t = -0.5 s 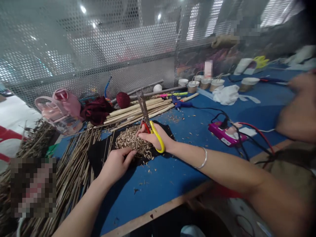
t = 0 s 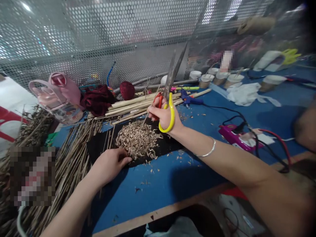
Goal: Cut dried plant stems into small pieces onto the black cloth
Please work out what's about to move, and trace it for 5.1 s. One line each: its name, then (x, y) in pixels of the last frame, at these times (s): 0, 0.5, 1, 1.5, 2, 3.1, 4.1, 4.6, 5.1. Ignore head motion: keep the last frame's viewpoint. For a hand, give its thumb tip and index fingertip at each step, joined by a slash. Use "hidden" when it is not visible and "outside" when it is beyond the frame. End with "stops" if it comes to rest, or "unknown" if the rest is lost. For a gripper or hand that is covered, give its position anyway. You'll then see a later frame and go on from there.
scissors with yellow and red handles: (167, 96) (168, 112) (150, 134) (152, 132) (148, 140) (158, 128) (149, 146) stops
thin dried plant stem: (147, 117) (157, 148) (153, 163) (130, 137) (138, 145) (148, 145) (143, 157) stops
left hand: (131, 157)/(128, 160) (153, 154)/(153, 155) (143, 140)/(145, 143) (131, 134)/(132, 135) (138, 141)/(140, 147) (151, 159)/(150, 161) (149, 157)/(143, 159) (149, 156)/(144, 159) (150, 159)/(144, 162)
right hand: (148, 108)/(155, 108) (155, 125)/(159, 122) (147, 152)/(148, 145) (144, 149)/(149, 145) (147, 161)/(150, 153) (144, 142)/(150, 139) (144, 164)/(151, 146) (145, 163)/(152, 146) (144, 165)/(153, 149)

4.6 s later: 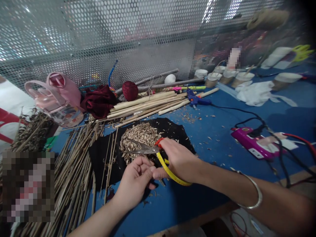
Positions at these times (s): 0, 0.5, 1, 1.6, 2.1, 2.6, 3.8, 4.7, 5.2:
scissors with yellow and red handles: (157, 152) (158, 154) (158, 154) (159, 153) (159, 151) (158, 154) (161, 146) (157, 153) (157, 153)
left hand: (159, 166)/(152, 169) (160, 169)/(153, 171) (160, 169)/(154, 171) (160, 169)/(153, 172) (157, 166)/(152, 168) (156, 166)/(151, 169) (154, 162)/(149, 162) stops
right hand: (154, 174)/(160, 153) (153, 176)/(161, 156) (154, 173)/(163, 155) (155, 168)/(164, 157) (157, 173)/(163, 152) (153, 173)/(162, 155) (158, 166)/(165, 150) (153, 175)/(160, 154) (153, 170)/(164, 155)

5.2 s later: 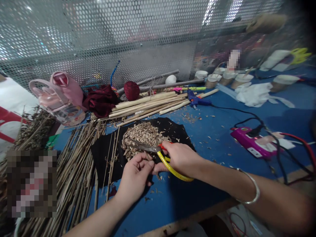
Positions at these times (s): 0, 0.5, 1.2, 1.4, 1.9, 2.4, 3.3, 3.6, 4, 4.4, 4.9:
thin dried plant stem: (152, 162) (152, 162) (153, 170) (153, 170) (152, 165) (151, 166) (150, 163) (150, 167) (147, 164) (147, 164) (148, 159)
left hand: (155, 160)/(153, 161) (155, 160)/(153, 159) (155, 160)/(153, 159) (155, 160)/(153, 159) (154, 158)/(153, 158) (154, 158)/(152, 157) (152, 157)/(152, 159) (151, 157)/(152, 160) (147, 153)/(147, 154) (147, 154)/(148, 159) (149, 154)/(151, 156)
right hand: (154, 168)/(165, 154) (156, 177)/(162, 149) (159, 160)/(167, 154) (165, 157)/(168, 154) (156, 177)/(162, 150) (155, 171)/(164, 153) (154, 170)/(162, 151) (155, 167)/(164, 152) (155, 165)/(164, 150) (156, 173)/(164, 151) (156, 172)/(162, 148)

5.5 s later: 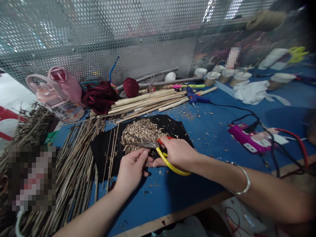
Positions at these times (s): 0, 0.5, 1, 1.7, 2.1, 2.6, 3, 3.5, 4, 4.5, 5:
left hand: (149, 151)/(152, 152) (146, 148)/(148, 151) (149, 150)/(152, 150) (150, 152)/(151, 154) (148, 149)/(149, 151) (150, 152)/(152, 161) (149, 151)/(151, 159) (146, 148)/(148, 149) (149, 150)/(152, 154) stops
right hand: (153, 163)/(162, 146) (154, 167)/(161, 145) (152, 164)/(161, 145) (153, 160)/(163, 148) (154, 167)/(161, 145) (154, 165)/(162, 146) (154, 163)/(164, 149) (155, 163)/(162, 142) (153, 170)/(158, 146) (152, 164)/(161, 148) (154, 158)/(164, 150)

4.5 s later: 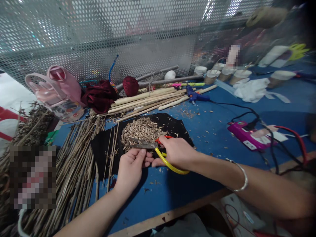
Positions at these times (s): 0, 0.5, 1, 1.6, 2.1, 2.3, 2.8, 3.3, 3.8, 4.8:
scissors with yellow and red handles: (156, 147) (157, 147) (148, 136) (152, 137) (152, 139) (151, 140) (151, 142) (150, 144) (151, 140) (155, 134)
thin dried plant stem: (147, 151) (147, 151) (148, 154) (136, 144) (138, 146) (139, 147) (139, 149) (141, 150) (141, 147) (144, 150)
left hand: (148, 148)/(150, 154) (149, 149)/(151, 154) (153, 153)/(155, 158) (138, 143)/(139, 141) (140, 145)/(142, 146) (140, 145)/(142, 147) (141, 146)/(142, 152) (143, 148)/(144, 151) (144, 147)/(146, 148) (146, 150)/(147, 151)
right hand: (152, 162)/(161, 146) (154, 156)/(164, 149) (148, 147)/(150, 144) (147, 156)/(152, 137) (148, 159)/(153, 138) (147, 160)/(152, 139) (146, 163)/(154, 141) (148, 166)/(156, 143) (150, 151)/(158, 145) (147, 151)/(153, 140)

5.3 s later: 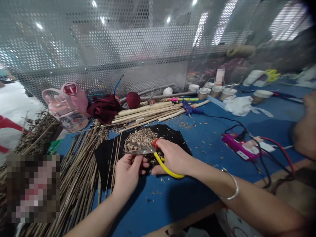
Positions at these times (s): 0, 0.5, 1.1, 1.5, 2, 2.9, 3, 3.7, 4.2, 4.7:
right hand: (152, 175)/(155, 150) (145, 176)/(152, 152) (144, 172)/(152, 150) (147, 170)/(156, 153) (150, 168)/(161, 157) (148, 174)/(156, 152) (149, 174)/(156, 152) (147, 171)/(155, 156) stops

